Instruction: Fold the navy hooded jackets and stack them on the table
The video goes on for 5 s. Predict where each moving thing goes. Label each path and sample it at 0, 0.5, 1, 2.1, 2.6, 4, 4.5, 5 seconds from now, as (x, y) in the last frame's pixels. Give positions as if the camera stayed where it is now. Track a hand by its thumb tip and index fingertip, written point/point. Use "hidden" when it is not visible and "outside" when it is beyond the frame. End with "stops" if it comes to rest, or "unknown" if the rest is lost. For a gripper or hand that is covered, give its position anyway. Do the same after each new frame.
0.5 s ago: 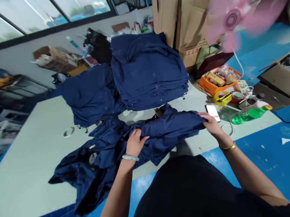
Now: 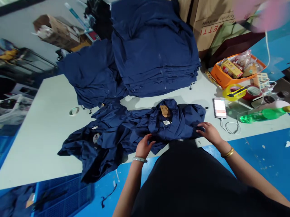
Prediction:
navy hooded jacket: (174, 124) (173, 124) (176, 124) (174, 125) (174, 125) (169, 108) (166, 119) (164, 128)
left hand: (153, 142)/(151, 135) (155, 132)/(150, 130) (161, 136)/(159, 136) (163, 141)/(163, 139) (163, 140)/(163, 139) (92, 119)/(101, 92) unknown
right hand: (197, 131)/(196, 126) (187, 129)/(186, 130) (189, 128)/(191, 122) (184, 134)/(176, 133) (185, 137)/(178, 134) (269, 68)/(264, 56) unknown

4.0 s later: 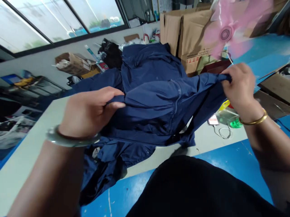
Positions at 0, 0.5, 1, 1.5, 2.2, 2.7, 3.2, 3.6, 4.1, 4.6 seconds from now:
navy hooded jacket: (163, 108) (162, 118) (162, 127) (165, 126) (171, 130) (167, 130) (169, 130) (170, 131) (167, 131) (165, 130)

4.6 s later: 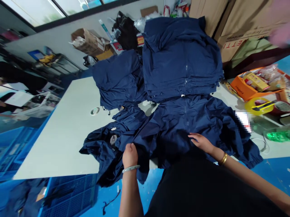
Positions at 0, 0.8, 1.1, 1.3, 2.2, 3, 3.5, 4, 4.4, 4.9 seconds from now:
navy hooded jacket: (187, 130) (193, 128) (192, 126) (191, 125) (191, 127) (188, 125) (187, 125) (190, 124) stops
left hand: (132, 144)/(135, 146) (156, 118)/(158, 112) (159, 116)/(160, 114) (158, 113)/(159, 112) (170, 114)/(164, 107) (171, 115)/(167, 109) (173, 117)/(169, 110) (178, 128)/(174, 120) (178, 139)/(174, 130) (177, 137)/(174, 129)
right hand: (191, 140)/(187, 137) (190, 139)/(189, 140) (181, 146)/(182, 144) (189, 140)/(192, 145) (206, 119)/(213, 114) (197, 122)/(197, 115) (198, 125)/(198, 117) (201, 136)/(200, 128) (203, 143)/(202, 134) (234, 149)/(234, 142)

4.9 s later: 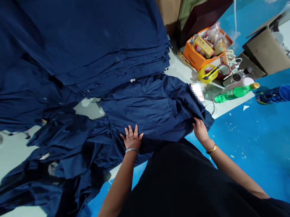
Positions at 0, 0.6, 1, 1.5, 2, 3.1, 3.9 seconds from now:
navy hooded jacket: (152, 115) (153, 113) (158, 112) (163, 113) (167, 114) (157, 108) (149, 120)
left hand: (142, 133)/(136, 126) (141, 133)/(135, 126) (157, 110)/(154, 109) (179, 96)/(173, 92) (179, 97)/(174, 89) (144, 112)/(154, 109) (128, 122)/(126, 119)
right hand: (193, 124)/(192, 118) (196, 121)/(196, 124) (196, 133)/(195, 130) (193, 127)/(192, 125) (203, 133)/(200, 131) (179, 133)/(172, 120) (170, 108)/(169, 102)

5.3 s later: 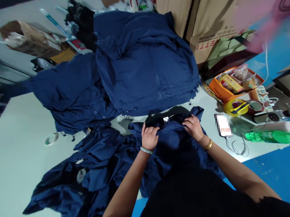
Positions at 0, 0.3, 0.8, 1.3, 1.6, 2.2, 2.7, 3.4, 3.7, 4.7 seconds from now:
navy hooded jacket: (172, 143) (179, 149) (181, 156) (181, 157) (180, 156) (179, 150) (180, 151) (180, 152) (180, 152) (182, 156)
left hand: (158, 134)/(160, 128) (164, 154)/(168, 145) (168, 158)/(169, 149) (169, 153)/(167, 156) (167, 145)/(165, 151) unknown
right hand: (184, 125)/(181, 125) (192, 146)/(188, 145) (185, 148)/(180, 143) (185, 149)/(180, 146) (182, 143)/(181, 143) (176, 143)/(175, 131) (175, 141)/(175, 129) (174, 143)/(175, 129) (175, 142)/(172, 129) (192, 132)/(192, 128)

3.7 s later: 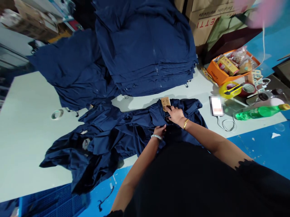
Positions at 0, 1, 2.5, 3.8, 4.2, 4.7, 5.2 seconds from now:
navy hooded jacket: (172, 127) (173, 128) (170, 119) (148, 146) (57, 147) outside (27, 68)
left hand: (169, 123)/(163, 128) (152, 124)/(149, 122) (147, 118)/(140, 112) (83, 159)/(87, 142) outside outside outside
right hand: (168, 118)/(166, 107) (185, 108)/(184, 105) (187, 105)/(189, 98) (190, 106)/(193, 98) (114, 83)/(123, 66) outside outside

